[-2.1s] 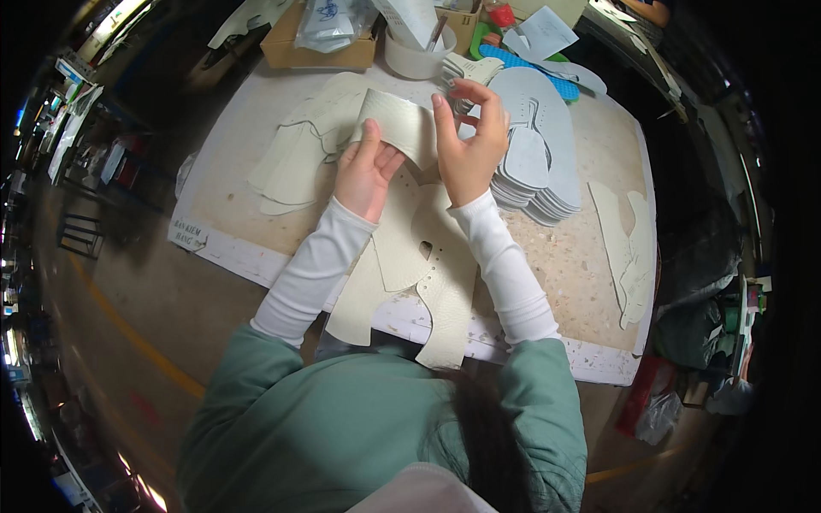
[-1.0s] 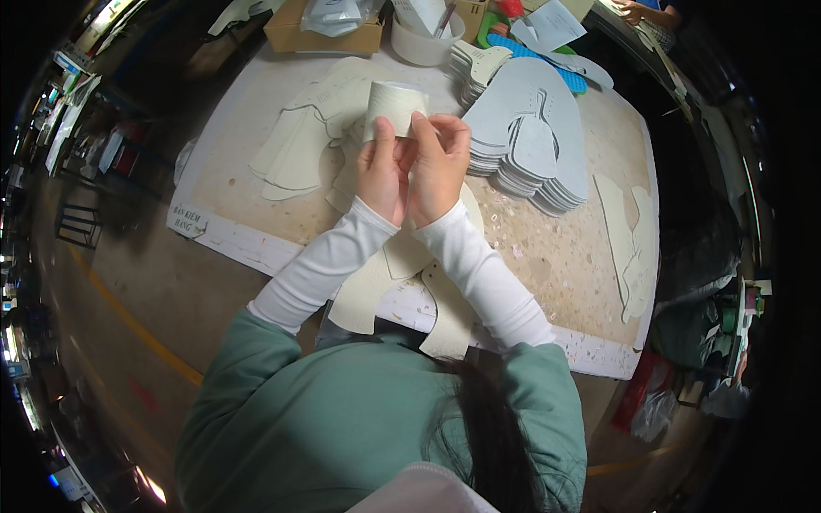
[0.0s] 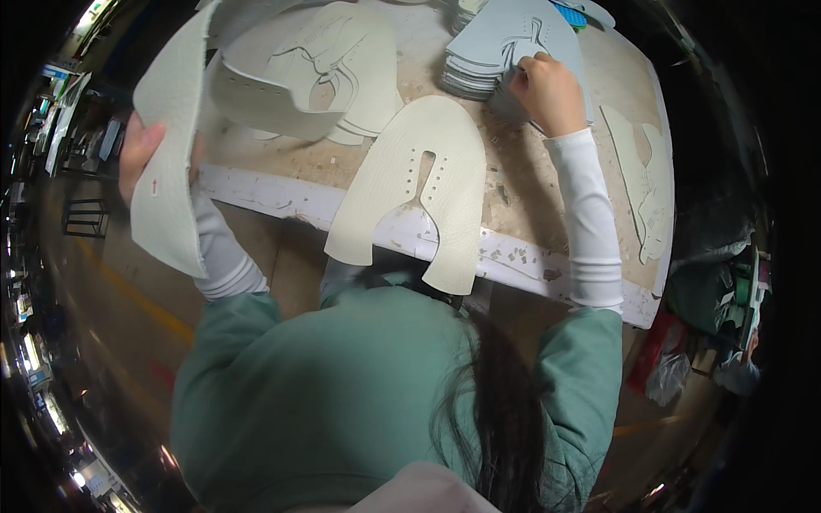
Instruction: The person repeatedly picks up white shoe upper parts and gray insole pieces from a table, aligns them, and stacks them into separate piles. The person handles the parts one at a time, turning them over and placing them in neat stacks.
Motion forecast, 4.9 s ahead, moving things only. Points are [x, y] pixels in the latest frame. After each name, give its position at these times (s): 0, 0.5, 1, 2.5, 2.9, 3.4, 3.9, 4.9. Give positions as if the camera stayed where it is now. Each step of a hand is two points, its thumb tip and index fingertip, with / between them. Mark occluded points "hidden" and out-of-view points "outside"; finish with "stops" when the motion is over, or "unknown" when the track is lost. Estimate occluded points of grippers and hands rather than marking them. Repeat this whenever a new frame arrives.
cream shoe upper with red mark: [195, 71] [182, 93] [195, 130] [376, 124] [429, 133] [426, 159] [428, 163] [674, 143]
cream U-shaped shoe upper: [423, 173] [423, 173] [423, 173] [423, 173] [423, 173] hidden hidden [691, 153]
cream and gray tongue piece: [523, 67] [423, 137] [423, 137] [423, 137] hidden hidden hidden hidden
small cream Y-shaped piece: hidden hidden outside [450, 203] hidden hidden hidden hidden
left hand: [152, 111]/[178, 68] [148, 172]/[174, 116] [169, 192]/[185, 149] [331, 151]/[331, 100] [355, 190]/[364, 163] [359, 175]/[354, 150] [403, 151]/[388, 114] [375, 122]/[383, 117]
right hand: [518, 73]/[524, 67] [488, 107]/[487, 101] [459, 6]/[469, 2] [419, 196]/[372, 166] [505, 148]/[486, 118] [467, 132]/[475, 103] [425, 125]/[453, 111] [730, 135]/[722, 122]

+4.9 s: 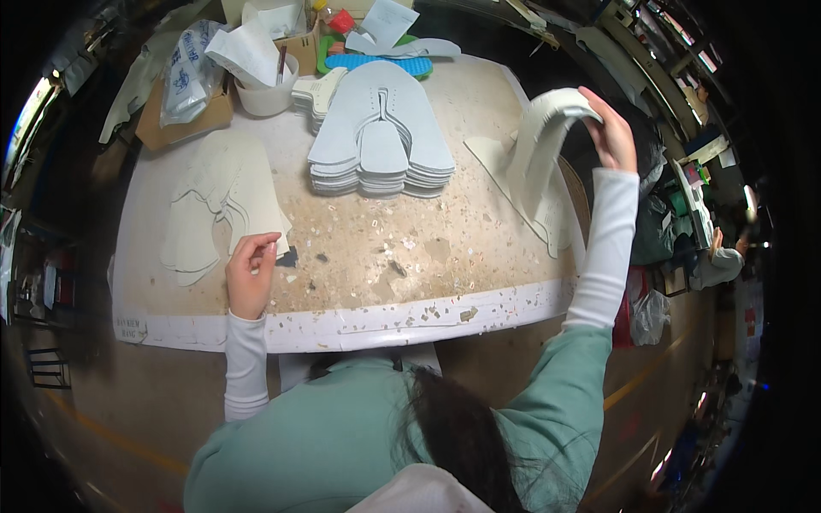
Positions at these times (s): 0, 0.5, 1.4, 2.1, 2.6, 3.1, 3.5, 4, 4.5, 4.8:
cream shoe upper with red mark: [541, 139] [493, 71] [490, 87] stops
perforated cream Y-shaped piece: hidden hidden [218, 176] [226, 210] [306, 251] [242, 247] [295, 266] [326, 271] [324, 208] [341, 69]
second perforated cream Y-shaped piece: hidden hidden hidden hidden [327, 283] [289, 261] [360, 217] [329, 276] [325, 213] [340, 74]
cream U-shaped shoe upper: [224, 199] [224, 199] [226, 205] [254, 240] [332, 273] stops
cream U-shaped shoe upper: hidden hidden hidden [271, 259] [335, 286] stops
left hand: [271, 246]/[276, 239] [261, 245]/[268, 242] [194, 207]/[178, 218] [217, 252]/[213, 216] [273, 268]/[259, 257] [231, 266]/[239, 251] [305, 287]/[288, 246] [322, 297]/[313, 253] [289, 252]/[284, 226] [307, 189]/[310, 183]
right hand: [592, 98]/[582, 90] [499, 89]/[517, 81] [338, 169]/[322, 144] [299, 233]/[283, 198] [405, 248]/[391, 229] [311, 279]/[286, 261] [380, 205]/[377, 194] [340, 239]/[336, 227] [353, 201]/[350, 191] [348, 52]/[351, 48]

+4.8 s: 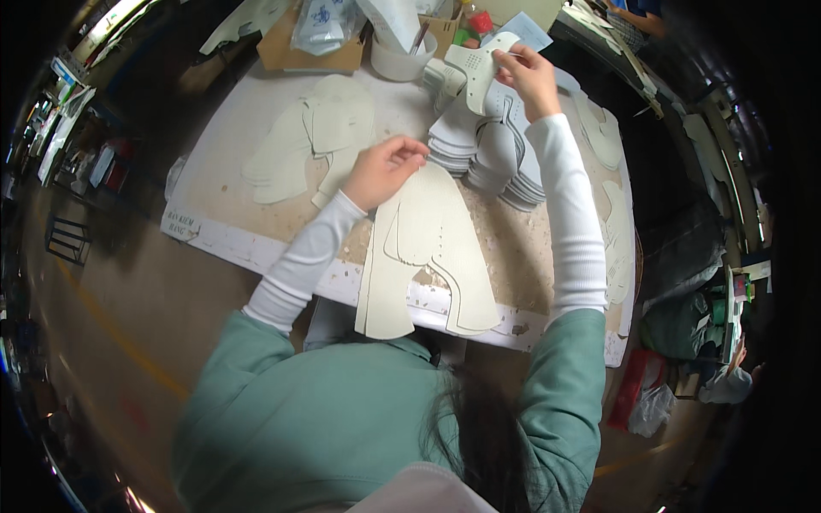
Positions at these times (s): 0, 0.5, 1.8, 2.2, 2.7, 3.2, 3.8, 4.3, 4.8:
perforated cream Y-shaped piece: [480, 64] hidden [455, 77] stops
cream and gray tongue piece: [417, 235] [417, 235] [412, 233] [369, 153] [386, 165] [412, 194] [525, 144] [500, 146] [500, 146]
cream and gray tongue piece: [395, 237] [395, 237] hidden [402, 235] [451, 192] [416, 195] [526, 147] [500, 150] hidden
cream U-shaped shoe upper: [430, 244] [430, 244] [430, 244] [430, 244] [430, 244] [430, 244] [430, 244] [428, 240] [569, 187]
left hand: [421, 158]/[424, 153] [411, 171]/[417, 169] [406, 249]/[418, 218] [363, 139]/[370, 138] [374, 158]/[383, 148] [403, 179]/[410, 168] [386, 176]/[391, 172] [381, 232]/[373, 219] [341, 249]/[356, 225]
right hand: [494, 51]/[495, 49] [452, 68]/[470, 47] [434, 227]/[433, 219] [398, 267]/[402, 234] [472, 188]/[461, 173] [439, 201]/[439, 184] [515, 140]/[520, 131] [453, 198]/[461, 184] [629, 200]/[638, 166]

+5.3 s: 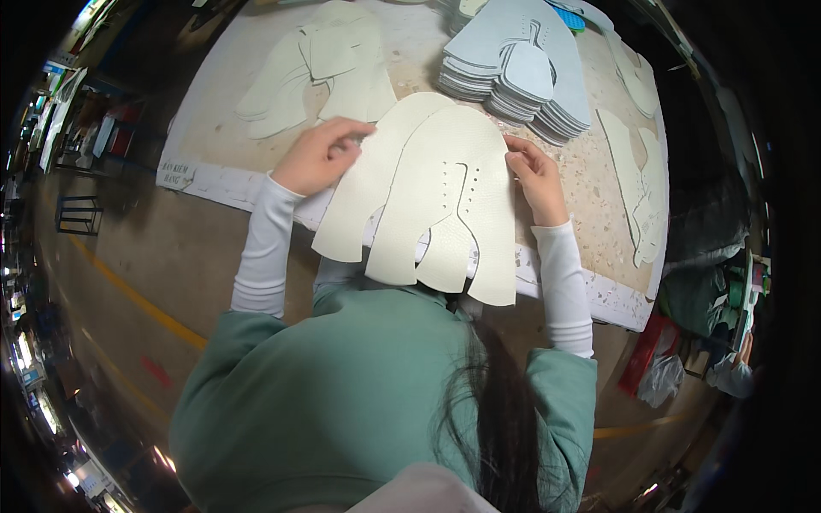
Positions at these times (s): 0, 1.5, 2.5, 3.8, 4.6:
cream U-shaped shoe upper: [452, 190] [471, 185] [466, 182] [451, 174] [435, 170]
left hand: [351, 150]/[371, 128] [470, 101]/[483, 124] [463, 104]/[481, 139] [457, 94]/[463, 119] [448, 68]/[430, 88]
right hand: [509, 153]/[504, 138] [504, 120]/[484, 117] [513, 124]/[467, 143] [490, 137]/[452, 164] [431, 122]/[434, 128]

